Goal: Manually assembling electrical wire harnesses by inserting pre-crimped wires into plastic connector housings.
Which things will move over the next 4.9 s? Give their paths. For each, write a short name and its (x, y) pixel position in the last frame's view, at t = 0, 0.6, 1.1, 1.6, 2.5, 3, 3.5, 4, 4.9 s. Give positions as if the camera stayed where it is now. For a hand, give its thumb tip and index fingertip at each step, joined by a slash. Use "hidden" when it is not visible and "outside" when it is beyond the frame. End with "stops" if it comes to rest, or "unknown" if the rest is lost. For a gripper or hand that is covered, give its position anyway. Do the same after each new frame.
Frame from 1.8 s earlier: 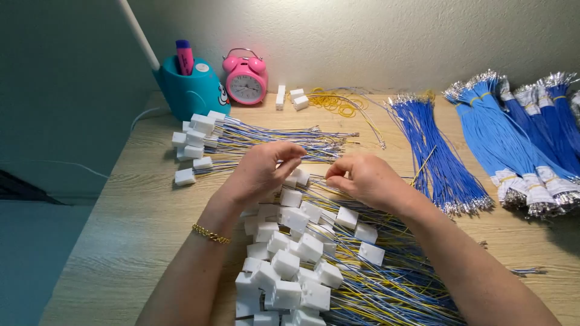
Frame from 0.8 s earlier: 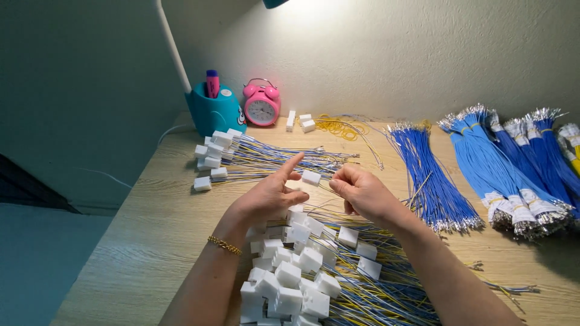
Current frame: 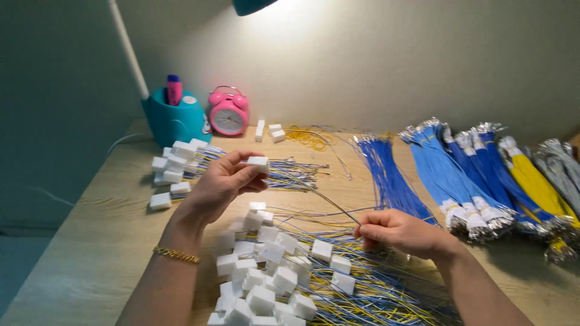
white connector housing with wires: (257, 164) (244, 162) (254, 172) (262, 176) (267, 182) (271, 177) stops
dark blue crimped wire: hidden hidden hidden hidden (411, 155) (452, 103) (329, 175) (331, 179) (325, 183)
left hand: (256, 168)/(263, 155) (237, 157)/(243, 150) (249, 168)/(254, 162) (259, 176)/(264, 168) (266, 181)/(273, 168) (268, 177)/(276, 169) (260, 174)/(270, 164) stops
right hand: (357, 229)/(355, 240) (369, 221)/(364, 232) (377, 157)/(376, 158) (376, 158)/(377, 162) (398, 139)/(397, 138) (422, 85)/(421, 84) (291, 170)/(287, 167) (290, 173)/(291, 171) (283, 175)/(286, 174)

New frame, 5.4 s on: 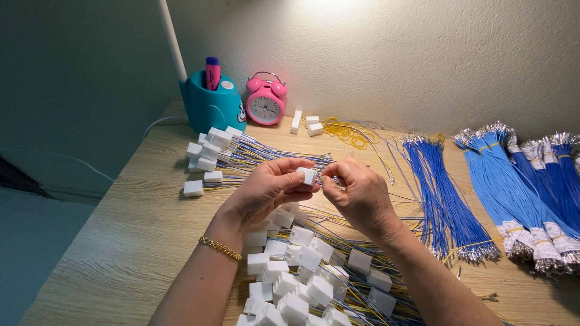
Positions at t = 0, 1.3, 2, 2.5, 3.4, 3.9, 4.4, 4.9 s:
white connector housing with wires: (306, 176) (308, 176) (310, 176) (310, 175) (259, 152) (209, 147) hidden hidden
dark blue crimped wire: (370, 190) (369, 193) (366, 192) (365, 191) (323, 167) (290, 166) hidden hidden
left hand: (304, 175)/(312, 165) (304, 173)/(314, 163) (306, 172)/(314, 163) (306, 171)/(315, 162) (255, 147)/(264, 133) (209, 143)/(218, 137) (201, 155)/(204, 145) (282, 179)/(291, 177)
right hand: (322, 178)/(324, 178) (324, 176)/(326, 176) (321, 175)/(323, 176) (323, 174)/(323, 174) (381, 178)/(372, 191) (360, 179)/(356, 185) (329, 191)/(331, 183) (335, 217)/(335, 218)

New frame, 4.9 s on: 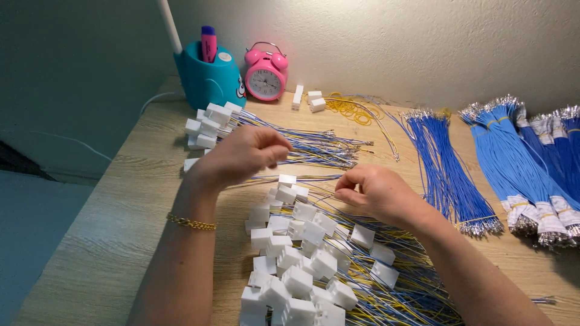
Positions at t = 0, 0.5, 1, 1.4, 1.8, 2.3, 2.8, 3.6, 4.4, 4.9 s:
white connector housing with wires: (287, 181) (290, 180) (303, 155) (303, 163) (285, 150) (277, 145) (291, 160) (294, 162) (308, 164) (307, 163)
dark blue crimped wire: hidden hidden hidden hidden hidden hidden hidden (437, 171) (407, 177) (378, 172)
left hand: (284, 154)/(293, 152) (271, 171)/(274, 183) (281, 149)/(291, 142) (304, 156)/(313, 153) (283, 152)/(291, 132) (272, 148)/(280, 133) (285, 156)/(297, 149) (291, 155)/(301, 151) (313, 151)/(318, 149) (310, 153)/(316, 149)
right hand: (338, 194)/(338, 195) (326, 186)/(333, 187) (343, 169)/(343, 171) (341, 169)/(341, 168) (381, 191)/(381, 201) (423, 204)/(420, 206) (419, 144)/(421, 146) (415, 140)/(420, 146) (365, 174)/(372, 178) (326, 153)/(325, 156)

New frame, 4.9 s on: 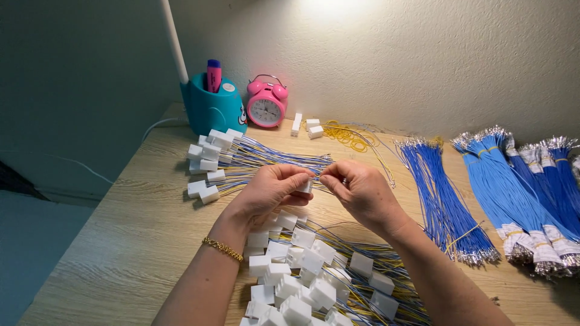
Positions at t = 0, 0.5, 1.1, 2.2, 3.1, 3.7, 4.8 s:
white connector housing with wires: (304, 186) (303, 181) (305, 183) (310, 186) (306, 184) (304, 183) (202, 153)
dark blue crimped wire: (373, 195) (373, 195) (373, 195) (368, 202) (365, 200) (360, 197) (279, 163)
left hand: (308, 175)/(314, 172) (300, 174)/(310, 170) (299, 178)/(310, 172) (305, 180)/(313, 174) (304, 180)/(311, 173) (303, 177)/(309, 171) (212, 153)/(207, 148)
right hand: (323, 177)/(322, 179) (328, 177)/(331, 181) (328, 179)/(332, 183) (321, 184)/(326, 188) (322, 182)/(324, 185) (321, 187)/(317, 192) (342, 167)/(341, 164)

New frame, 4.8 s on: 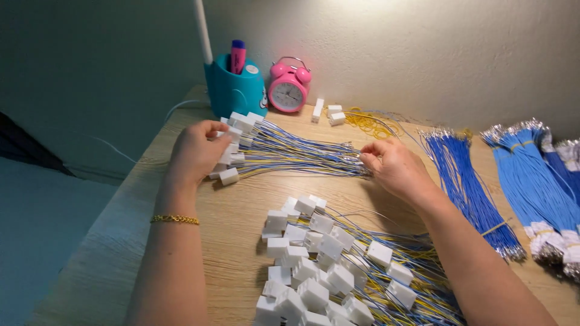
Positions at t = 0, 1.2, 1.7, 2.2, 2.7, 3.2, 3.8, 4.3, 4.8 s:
white connector housing with wires: (223, 138) (221, 167) stops
white connector housing with wires: (317, 203) (332, 182) (322, 177) (318, 174) (321, 179) stops
dark blue crimped wire: hidden hidden hidden hidden hidden (493, 167) (396, 187) (399, 188) (392, 191)
left hand: (233, 138)/(228, 133) (337, 170)/(343, 175) (324, 179)/(331, 170) (315, 171)/(323, 163) (316, 176)/(325, 171) (318, 175)/(328, 168) stops
right hand: (363, 158)/(362, 155) (364, 196)/(360, 203) (441, 250)/(446, 269) (474, 231)/(471, 253) (437, 159)/(451, 164) (475, 136)/(473, 143) (350, 173)/(347, 171) (353, 175)/(353, 175) (347, 178)/(350, 182)

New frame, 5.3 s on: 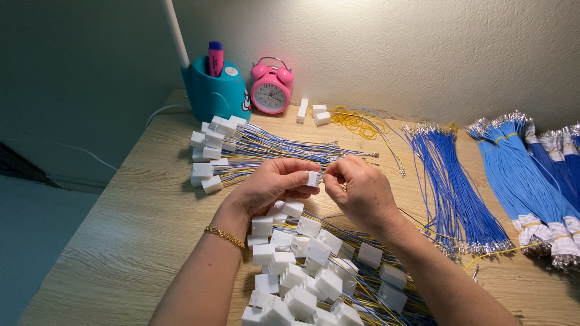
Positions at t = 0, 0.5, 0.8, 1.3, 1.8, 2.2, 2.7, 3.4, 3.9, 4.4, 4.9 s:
dark blue crimped wire: (372, 190) (371, 191) (370, 189) (370, 190) (370, 192) (372, 193) (370, 194) (364, 208) (359, 207) (370, 196) (372, 196)
left hand: (309, 177)/(318, 167) (306, 175)/(316, 166) (307, 174)/(317, 165) (308, 175)/(318, 165) (308, 175)/(318, 164) (312, 178)/(323, 167) (312, 177)/(321, 166) (294, 179)/(305, 171) (298, 178)/(307, 174) (311, 175)/(321, 163) (313, 177)/(323, 166)
right hand: (327, 176)/(329, 178) (323, 177)/(323, 177) (322, 176)/(323, 177) (325, 171)/(325, 174) (323, 177)/(323, 180) (325, 178)/(325, 180) (326, 174)/(324, 175) (331, 176)/(324, 180) (320, 177)/(317, 178) (323, 177)/(324, 179) (326, 177)/(325, 179)

